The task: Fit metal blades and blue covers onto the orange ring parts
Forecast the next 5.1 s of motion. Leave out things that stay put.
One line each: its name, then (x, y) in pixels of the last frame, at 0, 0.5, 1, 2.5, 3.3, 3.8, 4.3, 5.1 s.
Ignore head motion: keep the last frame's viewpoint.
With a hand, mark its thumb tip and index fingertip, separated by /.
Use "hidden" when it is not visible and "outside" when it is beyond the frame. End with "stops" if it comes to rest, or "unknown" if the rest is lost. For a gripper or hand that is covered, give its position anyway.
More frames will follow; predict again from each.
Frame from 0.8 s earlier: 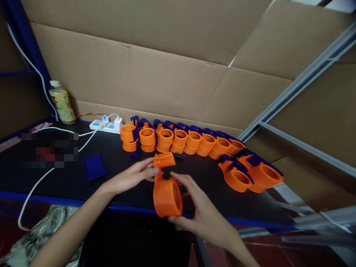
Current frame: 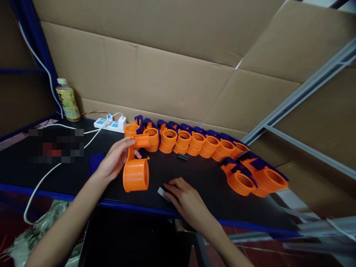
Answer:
orange ring part: (136, 167) (136, 170) (144, 182) (148, 180) (150, 186) (147, 175) (150, 177) (153, 180)
metal blade: (164, 194) (155, 206) (168, 154) (163, 149) (157, 153) (149, 142) (150, 147) (152, 149)
small black roller: (182, 157) (182, 157) (182, 157) (182, 157) (182, 157) (182, 157) (171, 159) (153, 153)
left hand: (136, 141)/(138, 139) (138, 143)/(139, 142) (151, 155)/(149, 152) (151, 155)/(151, 152) (154, 160)/(154, 158) (147, 149)/(146, 148) (151, 153)/(148, 150) (153, 156)/(151, 152)
right hand: (167, 192)/(163, 186) (162, 209)/(154, 203) (168, 153)/(168, 149) (165, 149)/(160, 149) (157, 155)/(152, 150) (185, 154)/(187, 155) (177, 161)/(175, 156) (161, 156)/(160, 150)

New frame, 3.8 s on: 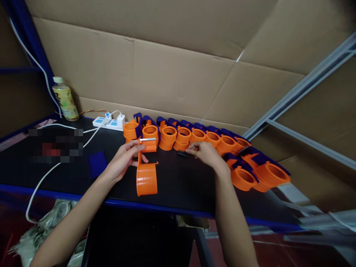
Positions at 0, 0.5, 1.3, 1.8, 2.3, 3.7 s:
orange ring part: (146, 172) (150, 174) (153, 177) (150, 174) (132, 172) (120, 167)
metal blade: (148, 139) (150, 145) (152, 146) (144, 142) hidden hidden
small black roller: (182, 154) (172, 156) (153, 150) (147, 146) (132, 139) (127, 136)
left hand: (147, 146)/(145, 146) (150, 150)/(148, 148) (153, 153)/(151, 150) (145, 144)/(147, 146) (130, 135)/(139, 138) (127, 133)/(133, 135)
right hand: (185, 151)/(188, 152) (178, 158)/(176, 154) (161, 153)/(160, 147) (160, 157)/(157, 145) unknown

